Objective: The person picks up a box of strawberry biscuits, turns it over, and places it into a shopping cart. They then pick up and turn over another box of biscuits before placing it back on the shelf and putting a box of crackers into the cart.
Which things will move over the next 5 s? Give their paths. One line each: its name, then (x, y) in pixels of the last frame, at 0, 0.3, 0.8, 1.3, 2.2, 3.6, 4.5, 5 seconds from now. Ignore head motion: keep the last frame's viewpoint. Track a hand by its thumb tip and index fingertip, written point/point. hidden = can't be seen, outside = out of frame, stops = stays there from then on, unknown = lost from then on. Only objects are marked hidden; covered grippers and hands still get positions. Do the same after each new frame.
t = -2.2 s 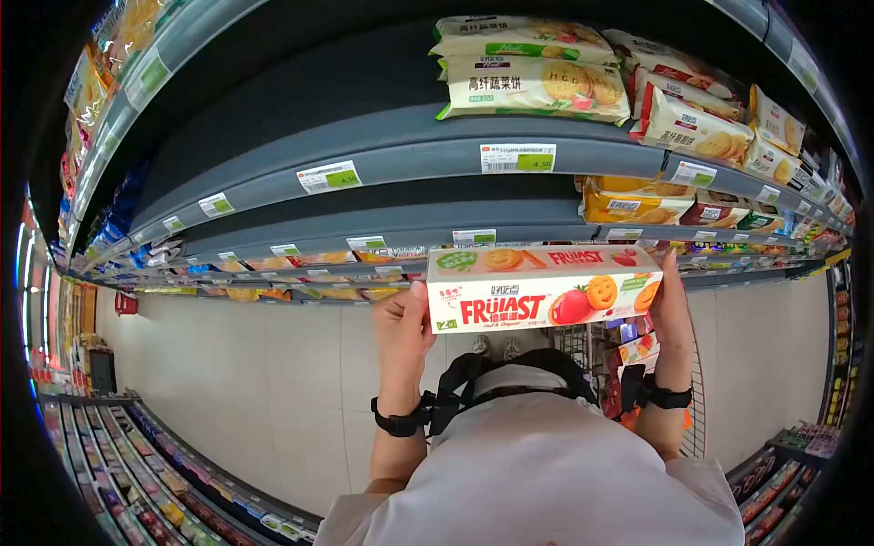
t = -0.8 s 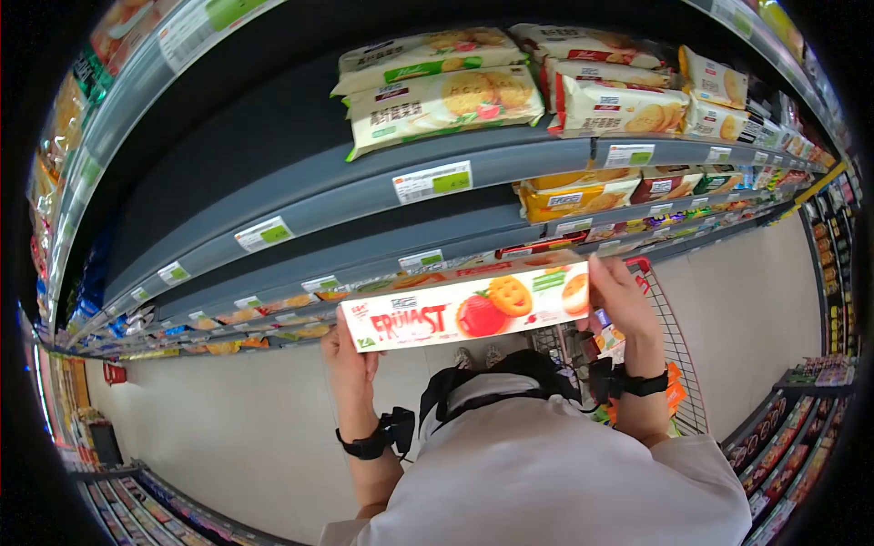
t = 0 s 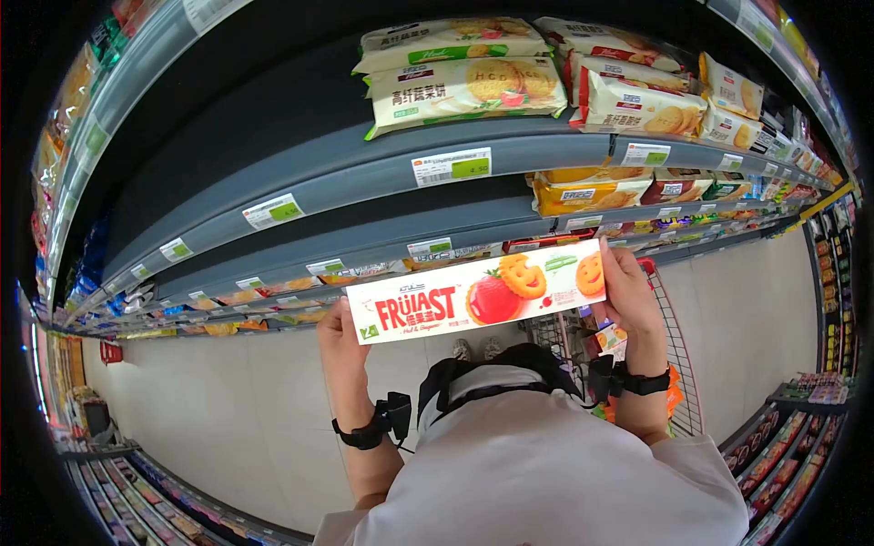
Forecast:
white and red Fruiast strawberry biscuit box: (477, 292) (478, 294) (472, 299) (456, 304) (453, 305) (461, 306) (453, 316) (465, 304)
left hand: (340, 297)/(367, 304) (337, 302)/(366, 278) (325, 304)/(356, 286) (314, 314)/(330, 295) unknown
right hand: (598, 232)/(577, 282) (608, 232)/(583, 269) (591, 249)/(585, 297) (588, 256)/(580, 328) (582, 258)/(577, 331) (605, 329)/(563, 240) (575, 330)/(568, 254) (573, 311)/(582, 242)

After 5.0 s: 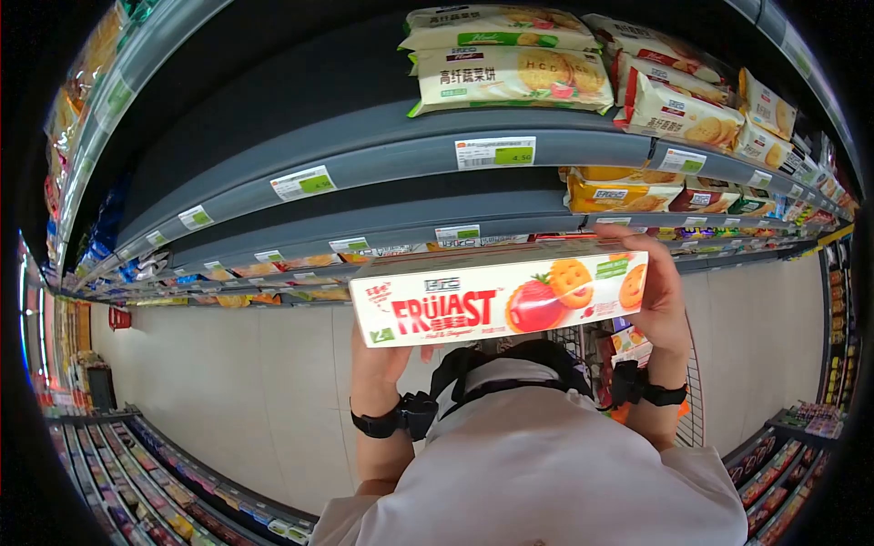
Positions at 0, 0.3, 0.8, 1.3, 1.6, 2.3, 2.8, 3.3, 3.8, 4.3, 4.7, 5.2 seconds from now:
white and red Fruiast strawberry biscuit box: (500, 293) (510, 290) (513, 284) (517, 275) (520, 271) (513, 271) (509, 266) (509, 270) (512, 273) (509, 275) (512, 279) (499, 277)
left hand: (364, 294)/(401, 276) (353, 285)/(407, 263) (356, 284)/(413, 262) (373, 278)/(434, 265) (371, 278)/(437, 267) (381, 279)/(433, 290) (389, 282)/(398, 254) (385, 285)/(404, 264) (366, 275)/(411, 274) (374, 274)/(416, 279) (370, 279)/(418, 287) (370, 282)/(403, 282)
right hand: (606, 310)/(623, 241) (610, 303)/(630, 242) (612, 298)/(630, 225) (611, 302)/(631, 219) (610, 300)/(634, 217) (602, 312)/(612, 241) (611, 267)/(598, 261) (629, 245)/(601, 253) (619, 270)/(608, 224) (617, 287)/(609, 222) (621, 274)/(609, 222) (626, 249)/(601, 221)

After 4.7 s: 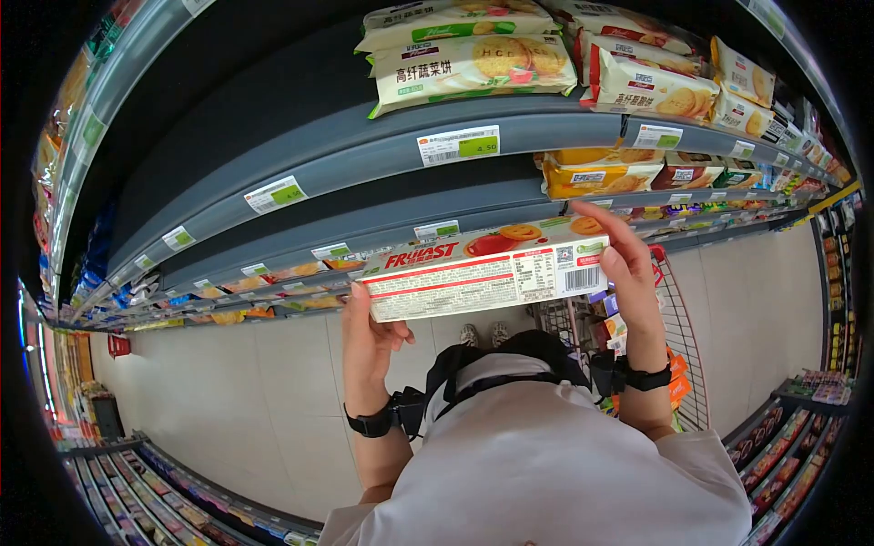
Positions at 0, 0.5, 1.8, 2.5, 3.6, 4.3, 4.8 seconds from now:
white and red Fruiast strawberry biscuit box: (485, 272) (473, 270) (636, 452) outside (258, 470) (301, 445) (373, 424)
pale yellow cloth: hidden hidden (647, 507) (633, 516) (377, 386) (427, 393) (474, 380)
left hand: (345, 283)/(395, 287) (347, 287)/(380, 284) (614, 471)/(646, 424) outside/(568, 545) (261, 491)/(238, 442) (316, 475)/(269, 424) (364, 465)/(319, 415)
right hand: (597, 257)/(582, 205) (601, 231)/(575, 204) (655, 529)/(664, 537) (643, 529)/(651, 522) (411, 394)/(386, 375) (403, 367)/(403, 362) (444, 366)/(462, 353)

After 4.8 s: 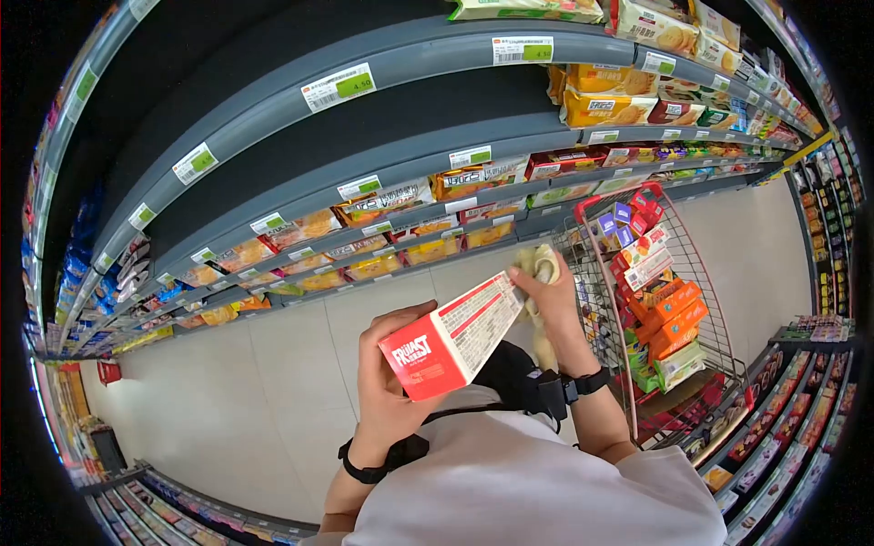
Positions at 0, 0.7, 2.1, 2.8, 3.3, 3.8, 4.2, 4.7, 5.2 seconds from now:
white and red Fruiast strawberry biscuit box: (452, 339) (421, 299) (445, 255) (482, 267) (479, 306) (450, 313) (454, 305) (425, 314) (411, 318)
pale yellow cloth: (538, 287) (509, 329) (516, 287) (529, 284) (520, 321) (493, 320) (496, 314) (468, 319) (451, 319)
left hand: (463, 378)/(405, 313) (384, 356)/(332, 315) (384, 270)/(375, 257) (442, 276)/(424, 272) (434, 313)/(426, 311) (405, 325)/(396, 325) (411, 316)/(401, 315) (386, 329)/(379, 330) (373, 338)/(368, 341)
right hand: (512, 269)/(524, 258) (518, 296)/(499, 238) (517, 262)/(523, 220) (537, 268)/(537, 244) (530, 305)/(530, 286) (498, 306)/(497, 285) (502, 303)/(502, 279) (473, 300)/(473, 276) (454, 306)/(453, 278)

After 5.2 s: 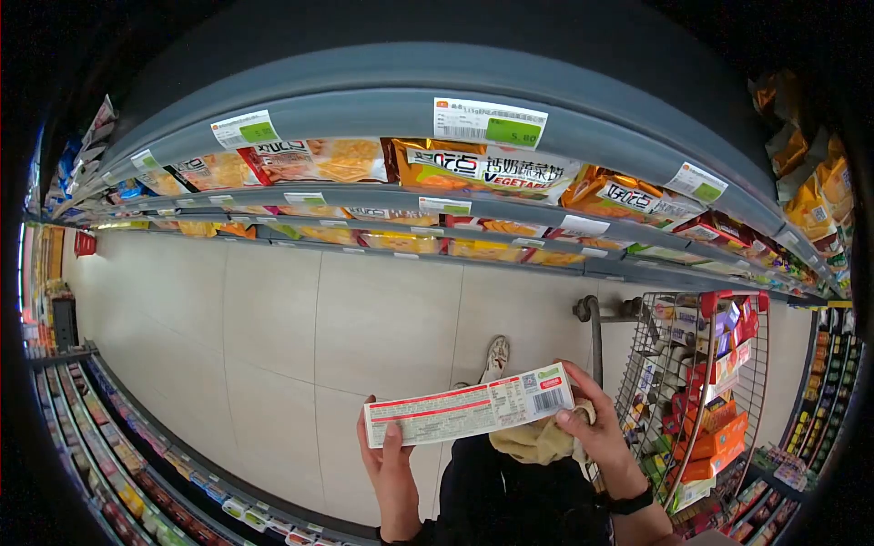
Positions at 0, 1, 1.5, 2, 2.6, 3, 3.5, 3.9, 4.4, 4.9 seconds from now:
white and red Fruiast strawberry biscuit box: (470, 408) (480, 438) (448, 441) (429, 415) (434, 415) (461, 446) (688, 428) (702, 309) (726, 388) (752, 416)
pale yellow cloth: (539, 435) (558, 457) (539, 457) (530, 432) (553, 440) (569, 446) (704, 407) (674, 369) (664, 338) (674, 259)
left hand: (389, 421)/(375, 401) (365, 464)/(350, 417) (351, 466)/(328, 426) (348, 449)/(319, 416) (352, 450)/(325, 417) (355, 498)/(302, 441) unknown
right hand: (553, 415)/(563, 363) (569, 462)/(599, 387) (539, 461)/(559, 389) (522, 425)/(532, 347) unknown

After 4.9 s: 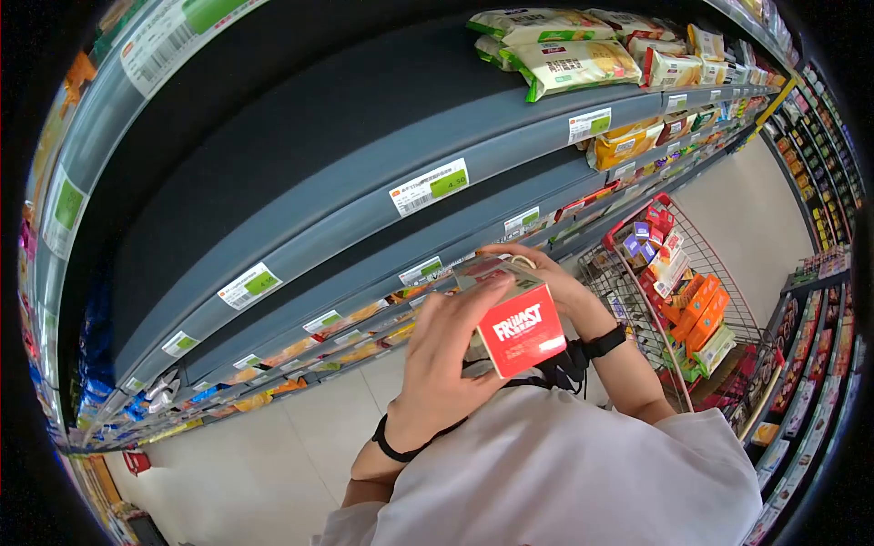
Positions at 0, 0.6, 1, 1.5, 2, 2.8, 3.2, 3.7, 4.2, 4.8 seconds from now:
white and red Fruiast strawberry biscuit box: (512, 317) (449, 233) (461, 223) (457, 209) stops
pale yellow cloth: (519, 268) (504, 310) (517, 322) (611, 332) (729, 346) (718, 346) stops
white and red Fruiast strawberry biscuit box: (664, 258) (664, 258) (664, 258) (664, 258) (664, 258) (727, 265) (706, 257) (692, 239) (679, 292) (675, 306)
left hand: (527, 353)/(502, 283) (449, 255)/(447, 224) (464, 250)/(468, 226) (473, 251)/(472, 217) (681, 289)/(682, 255) (716, 277)/(712, 289) (707, 261)/(698, 277) (691, 276)/(662, 225) (707, 318)/(703, 253) (699, 354)/(715, 266)
right hand: (503, 267)/(486, 253) (509, 255)/(496, 249) (535, 267)/(522, 263) (674, 303)/(665, 299) (768, 344)/(765, 345) (736, 293)/(730, 289) (715, 240)/(690, 237) (687, 277)/(684, 225) (661, 291)/(670, 241) (649, 297)/(656, 250)

